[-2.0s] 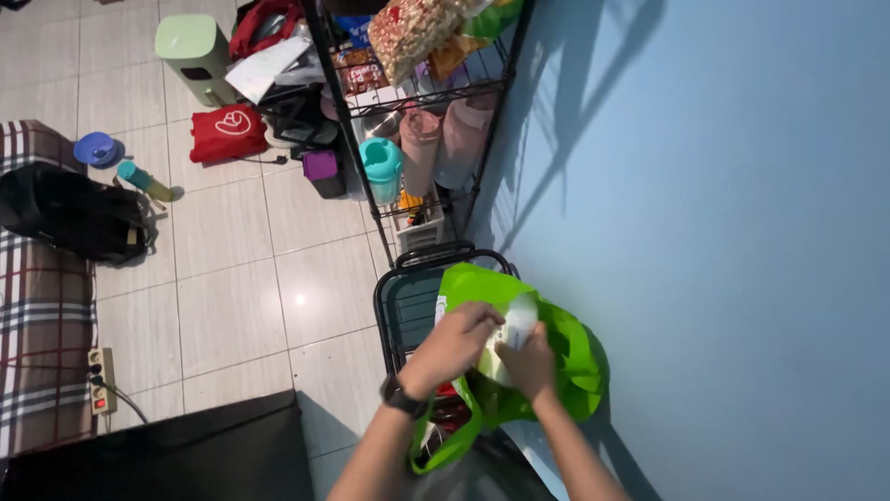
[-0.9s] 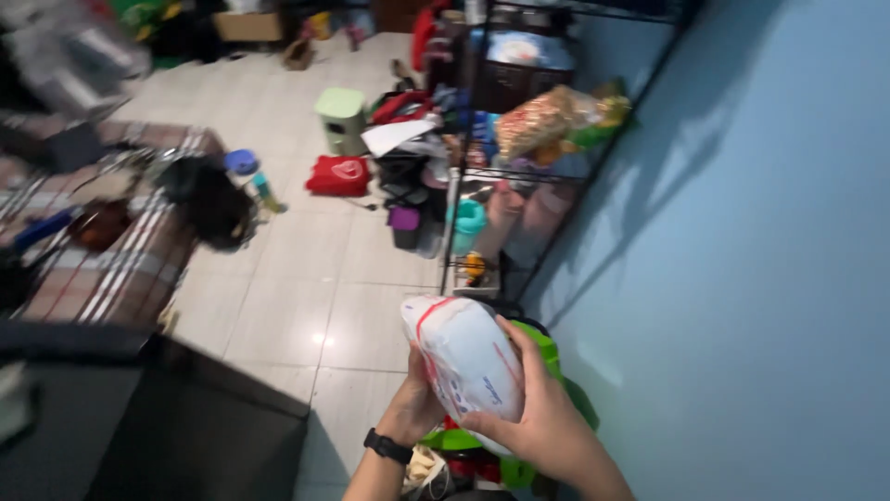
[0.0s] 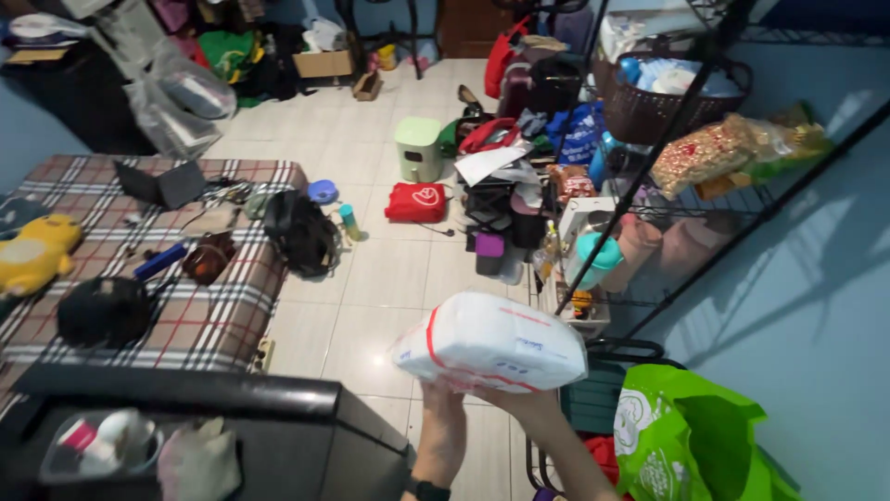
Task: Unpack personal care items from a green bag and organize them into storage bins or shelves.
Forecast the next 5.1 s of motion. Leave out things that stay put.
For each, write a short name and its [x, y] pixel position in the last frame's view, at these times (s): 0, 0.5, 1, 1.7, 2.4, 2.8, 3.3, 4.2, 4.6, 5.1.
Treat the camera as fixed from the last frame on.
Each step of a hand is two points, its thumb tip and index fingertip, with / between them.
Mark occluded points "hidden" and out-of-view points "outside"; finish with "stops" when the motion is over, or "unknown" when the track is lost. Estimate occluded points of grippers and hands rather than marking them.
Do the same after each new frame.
white cotton pack with red stripe: [494, 345] [515, 239] [526, 138] [529, 70] [543, 23] [540, 42] [560, 40] [594, 29] [605, 27] [605, 31]
brown woven basket with toiletries: [670, 95] [670, 95] [670, 95] [670, 95] [633, 98] [631, 87] [625, 82] [617, 49] [612, 30] outside
left hand: [437, 374]/[436, 346] [492, 269]/[470, 239] [510, 163]/[505, 142] [509, 99]/[522, 88] [529, 51]/[530, 44] [521, 65]/[525, 57] [536, 71]/[535, 61] [563, 69]/[563, 45] [579, 61]/[583, 41] [578, 91]/[581, 75]
right hand: [482, 392]/[488, 362] [519, 283]/[522, 254] [534, 177]/[549, 156] [536, 91]/[566, 79] [568, 60]/[586, 49] [571, 62]/[580, 57] [573, 73]/[580, 70] [578, 72]/[589, 67] [577, 71]/[589, 66] [594, 11]/[636, 9]

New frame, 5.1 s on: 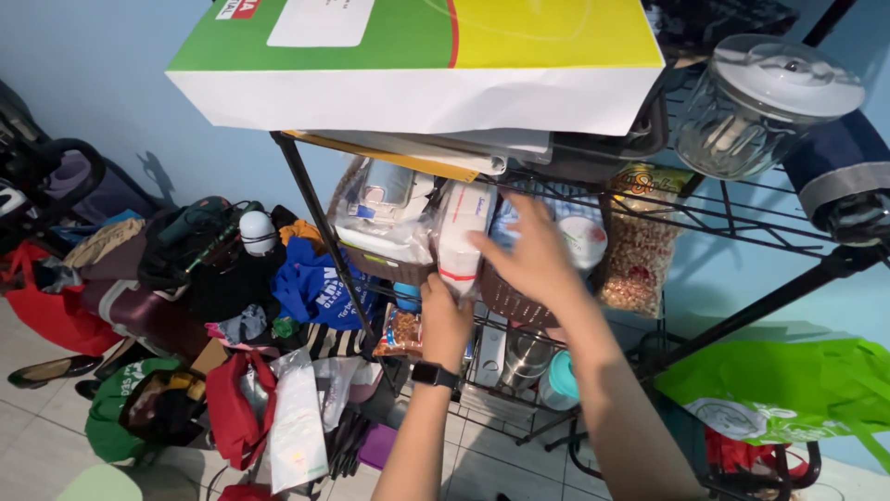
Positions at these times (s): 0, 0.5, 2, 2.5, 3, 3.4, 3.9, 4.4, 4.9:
white cotton pack with red stripe: [463, 234] [457, 218] [471, 204] [471, 204] [471, 204] [471, 204] [471, 204] hidden hidden
green tote bag: [779, 392] [779, 392] [779, 392] [779, 392] [779, 392] [779, 392] [779, 392] [779, 392] outside
brown woven basket with toiletries: [542, 257] [542, 257] [541, 251] [541, 240] [543, 235] [550, 232] [484, 234] stops
left hand: [468, 299]/[445, 280] [463, 271]/[448, 251] [507, 298]/[481, 249] [524, 256]/[504, 236] [514, 245]/[509, 231] [568, 274]/[567, 260] [785, 451]/[782, 440] [888, 441]/[873, 427] outside
right hand: [472, 240]/[507, 195] [459, 235]/[468, 207] [541, 305]/[572, 279] [553, 259]/[595, 244] [519, 265]/[562, 256] [589, 281]/[610, 267] outside outside outside

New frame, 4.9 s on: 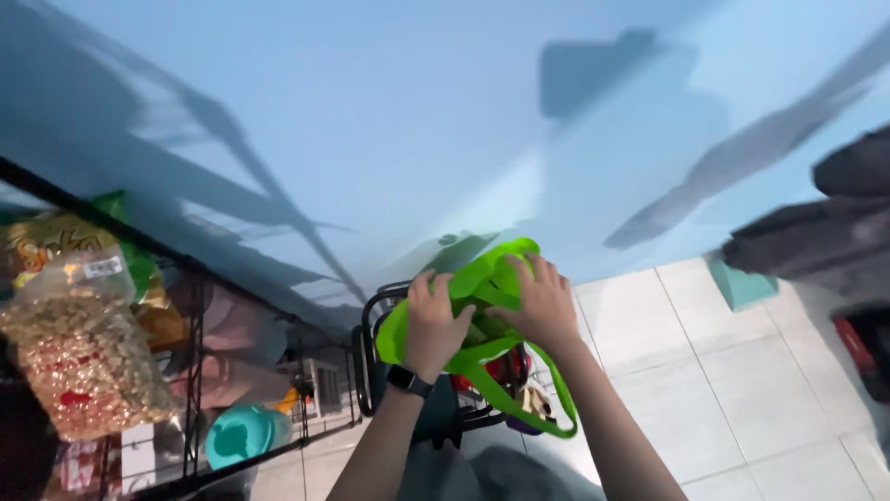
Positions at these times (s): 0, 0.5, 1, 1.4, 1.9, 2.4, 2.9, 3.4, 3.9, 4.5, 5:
green tote bag: [473, 309] [476, 291] [482, 292] [474, 300] [457, 327] [454, 336] [463, 341] [470, 345] stops
left hand: [470, 311]/[450, 277] [475, 286]/[414, 261] [490, 323]/[489, 319] [474, 335]/[478, 314] [476, 367]/[475, 358] [432, 404]/[416, 404] [419, 390]/[425, 373] [443, 397]/[414, 390] [434, 375]/[440, 371] [433, 365]/[424, 394] [512, 391]/[510, 393]
right hand: [490, 310]/[515, 257] [495, 247]/[487, 229] [498, 225]/[489, 215] [490, 228]/[477, 224] [448, 259]/[451, 278] [431, 268]/[433, 275] [424, 282]/[432, 296] [465, 321]/[416, 294] [430, 310]/[425, 314] [500, 336]/[497, 329] [505, 306]/[504, 297]

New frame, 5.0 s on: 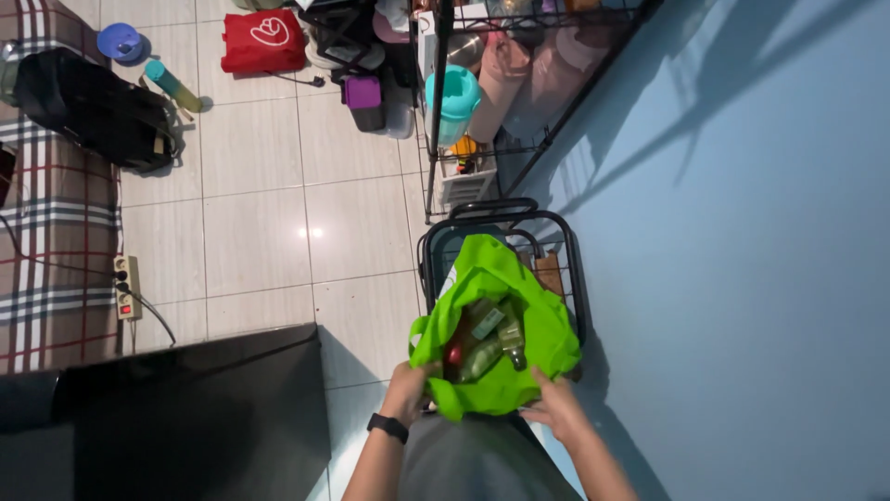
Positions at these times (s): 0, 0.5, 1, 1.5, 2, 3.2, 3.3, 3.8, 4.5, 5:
green tote bag: [494, 331] [484, 338] [486, 331] [482, 329] [473, 326] [491, 317] [490, 317] [489, 325] [481, 357] [481, 357]
red spray bottle: [455, 351] [455, 351] [455, 351] [455, 351] [455, 351] [455, 351] [455, 351] [447, 358] [456, 388] outside
left hand: [443, 367]/[443, 366] [424, 361]/[440, 356] [425, 362]/[405, 319] [411, 316]/[430, 319] [418, 340]/[408, 319] [465, 376]/[467, 363] [463, 376]/[469, 365] [445, 392]/[430, 364] [436, 348]/[424, 336] [328, 475]/[334, 425]
right hand: [536, 367]/[547, 367] [563, 349]/[526, 337] [551, 335]/[596, 343] [554, 310]/[543, 319] [524, 328]/[527, 315] [506, 356]/[511, 337] [506, 364]/[517, 341] [468, 370]/[461, 345] [452, 392]/[480, 351] [357, 497]/[393, 446]

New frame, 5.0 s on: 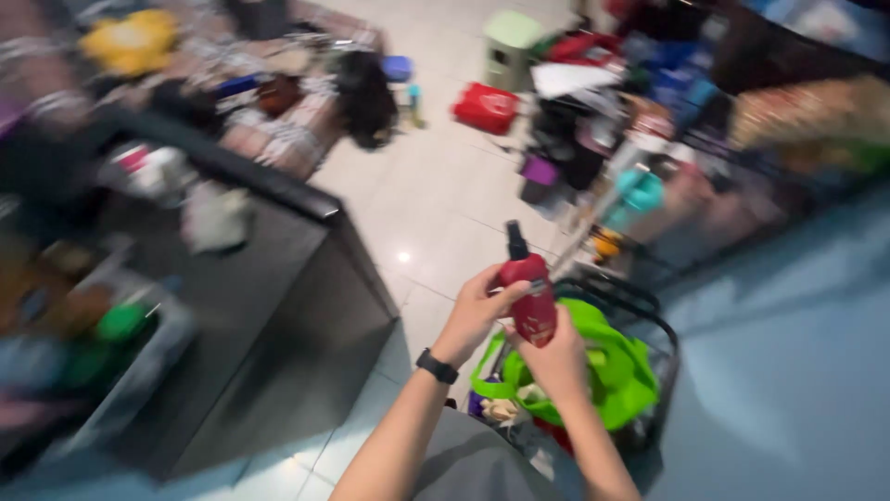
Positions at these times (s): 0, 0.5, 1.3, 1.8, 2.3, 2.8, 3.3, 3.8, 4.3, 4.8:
red spray bottle: [528, 292] [238, 355] outside outside outside [67, 235] [162, 229] outside outside outside
pink Pocky box: hidden outside outside outside outside [103, 296] [208, 282] outside stops
left hand: [520, 285]/[524, 270] [296, 340]/[274, 303] outside outside outside [37, 301]/outside [167, 282]/[139, 271] outside outside outside
right hand: [507, 329]/[539, 315] [315, 344]/[323, 279] outside outside outside [93, 250]/[95, 194] [173, 241]/[182, 200] outside outside outside

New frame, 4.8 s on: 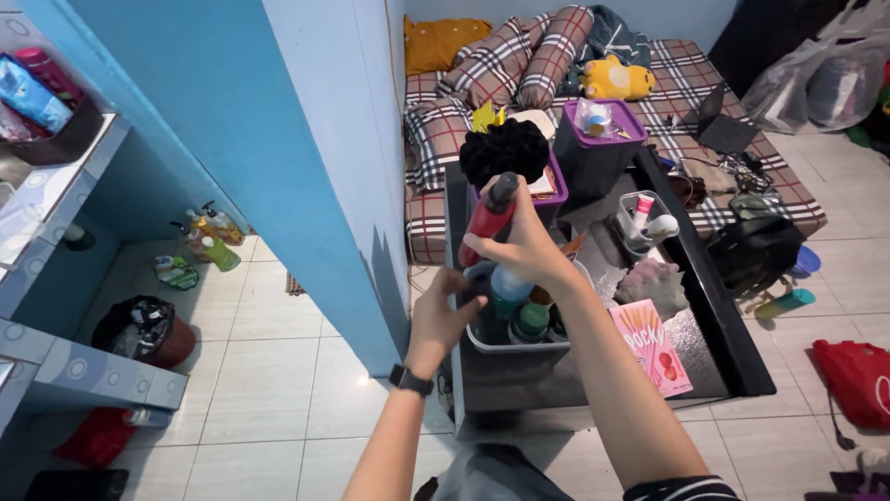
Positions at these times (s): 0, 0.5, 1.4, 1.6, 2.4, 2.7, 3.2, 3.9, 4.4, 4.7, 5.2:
red spray bottle: [487, 223] [478, 257] [482, 273] [509, 311] [509, 311] [509, 311] [509, 311] [509, 311] [509, 311] hidden hidden
black sachet: [481, 317] [485, 326] [488, 319] [495, 322] [687, 311] [636, 289] [645, 276] [645, 276] hidden hidden hidden
left hand: [481, 299]/[461, 281] [487, 336]/[481, 312] [491, 324]/[489, 303] [488, 322]/[482, 302] [570, 351]/[569, 326] [580, 358]/[581, 339] [597, 365]/[599, 349] [736, 448]/[747, 436] outside outside outside
right hand: [468, 240]/[487, 193] [467, 275]/[456, 229] [482, 293]/[486, 240] [510, 282]/[512, 240] [664, 303]/[685, 291] [618, 284]/[629, 272] [608, 303]/[641, 276] outside outside outside outside

